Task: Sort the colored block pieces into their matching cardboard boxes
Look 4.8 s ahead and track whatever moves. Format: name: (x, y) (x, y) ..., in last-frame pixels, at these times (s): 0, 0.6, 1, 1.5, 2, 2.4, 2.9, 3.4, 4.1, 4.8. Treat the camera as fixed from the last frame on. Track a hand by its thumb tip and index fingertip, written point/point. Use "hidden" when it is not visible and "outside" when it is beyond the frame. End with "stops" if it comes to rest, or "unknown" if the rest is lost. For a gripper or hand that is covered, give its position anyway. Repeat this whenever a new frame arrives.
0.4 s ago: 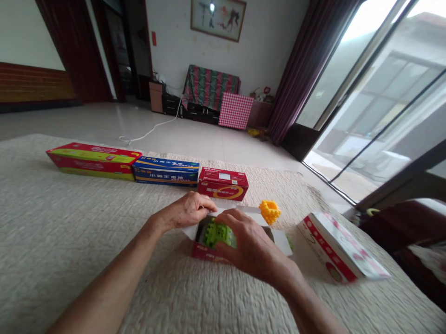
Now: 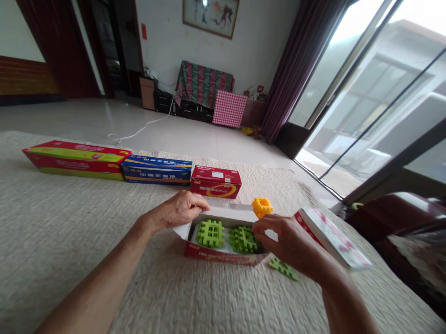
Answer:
green square block piece: hidden hidden hidden hidden hidden hidden hidden (280, 234) (249, 236) (248, 237)
right hand: (259, 233)/(253, 238) (249, 242)/(247, 250) (252, 238)/(256, 250) (251, 239)/(253, 254) (244, 238)/(244, 249) (269, 223)/(262, 225) unknown

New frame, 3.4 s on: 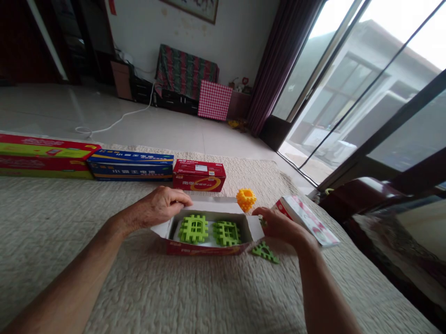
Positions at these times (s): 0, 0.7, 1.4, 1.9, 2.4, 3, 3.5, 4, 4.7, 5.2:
green triangular block piece: (264, 251) (264, 251) (264, 251) (264, 251) (264, 251) (264, 251) (264, 251) (264, 251) (263, 249) (255, 232)
green square block piece: (263, 223) (233, 228) (231, 229) (231, 230) (231, 230) hidden hidden hidden hidden hidden
green square block piece: hidden hidden hidden (263, 225) (251, 226) (235, 226) (232, 230) stops
right hand: (261, 225)/(257, 221) (236, 237)/(233, 225) (235, 238)/(232, 226) (270, 220)/(258, 212) unknown

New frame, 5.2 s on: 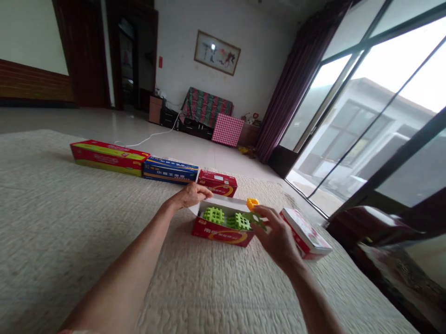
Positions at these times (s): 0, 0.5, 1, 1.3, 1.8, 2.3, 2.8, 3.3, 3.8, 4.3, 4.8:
green triangular block piece: (259, 222) (221, 214) (221, 216) (221, 216) (221, 216) (221, 216) (221, 216) (221, 216) hidden hidden hidden
left hand: (204, 197)/(212, 198) (204, 196)/(210, 195) (188, 194)/(187, 189) (191, 199)/(191, 198) (203, 204)/(201, 198) (206, 206)/(202, 193) (206, 205)/(201, 189) (207, 207)/(206, 193) (208, 206)/(205, 201) (208, 205)/(206, 200) (202, 203)/(205, 195)
right hand: (256, 224)/(254, 213) (230, 209)/(227, 199) (271, 228)/(272, 221) (263, 227)/(263, 219) (253, 227)/(258, 213) (253, 226)/(249, 216) (255, 225)/(247, 220) (255, 223)/(256, 213) (252, 225)/(260, 210) (254, 221)/(252, 213) (253, 221)/(250, 213)

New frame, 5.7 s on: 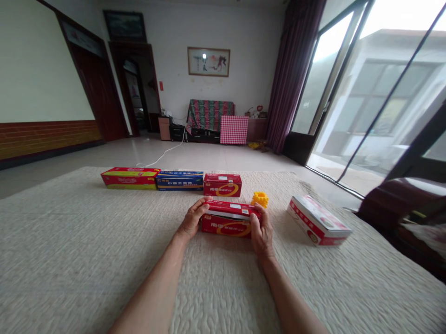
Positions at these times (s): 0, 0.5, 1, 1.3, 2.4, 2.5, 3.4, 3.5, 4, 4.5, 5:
left hand: (208, 205)/(210, 198) (208, 204)/(210, 197) (209, 207)/(211, 198) (210, 208)/(213, 197) (211, 210)/(214, 197) (211, 210)/(214, 197) (200, 208)/(204, 197) (200, 207)/(204, 197) (199, 207)/(202, 197) (207, 207)/(206, 195) (216, 211)/(216, 202)
right hand: (254, 214)/(254, 206) (253, 214)/(254, 206) (254, 216)/(254, 208) (253, 215)/(253, 209) (253, 215)/(252, 208) (252, 215)/(252, 208) (244, 215)/(246, 202) (244, 215)/(246, 203) (238, 221)/(244, 203) (246, 222)/(248, 204) (251, 221)/(255, 203)

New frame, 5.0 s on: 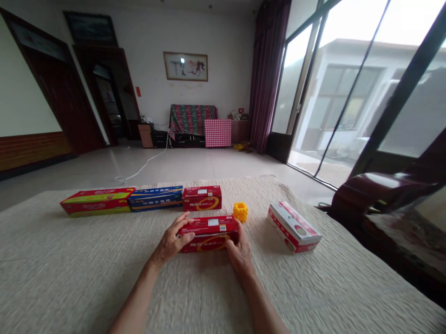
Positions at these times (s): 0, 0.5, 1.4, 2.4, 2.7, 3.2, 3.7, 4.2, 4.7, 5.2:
red cardboard box with yellow swoosh: (208, 234) (211, 232) (242, 186) (238, 194) stops
white and red cardboard box: (293, 227) (293, 227) (293, 227) (277, 237) (271, 240) (198, 276) (204, 268) (207, 269) (208, 267) (209, 266)
left hand: (192, 234)/(193, 223) (196, 236)/(195, 221) (234, 188)/(233, 181) (237, 229)/(243, 226) (231, 239)/(235, 229) (193, 270)/(195, 247) (192, 264)/(192, 245) (192, 265)/(188, 236) (189, 260)/(183, 232) (188, 244)/(189, 229)
right hand: (229, 239)/(233, 219) (232, 235)/(235, 218) (256, 185)/(255, 183) unknown

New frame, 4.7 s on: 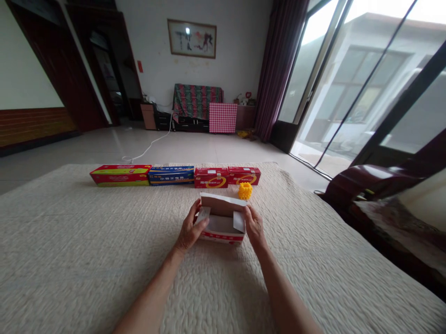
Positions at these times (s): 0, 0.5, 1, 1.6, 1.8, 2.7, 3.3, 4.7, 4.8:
white and red cardboard box: (222, 225) (221, 225) (220, 227) (221, 228) (222, 228) (219, 224) (217, 211) (215, 205) (215, 205)
left hand: (207, 220)/(200, 201) (205, 209)/(204, 199) (209, 212)/(210, 208) (201, 211)/(205, 202) (191, 209)/(195, 204) (199, 209)/(205, 205) (201, 195)/(203, 197) (209, 190)/(211, 192) (209, 190)/(211, 192)
right hand: (243, 208)/(239, 209) (245, 208)/(243, 210) (239, 212)/(237, 214) (237, 221)/(238, 206) (250, 215)/(247, 208) (244, 222)/(238, 206) (237, 203)/(234, 199) (243, 186)/(241, 184) (243, 184)/(246, 181)

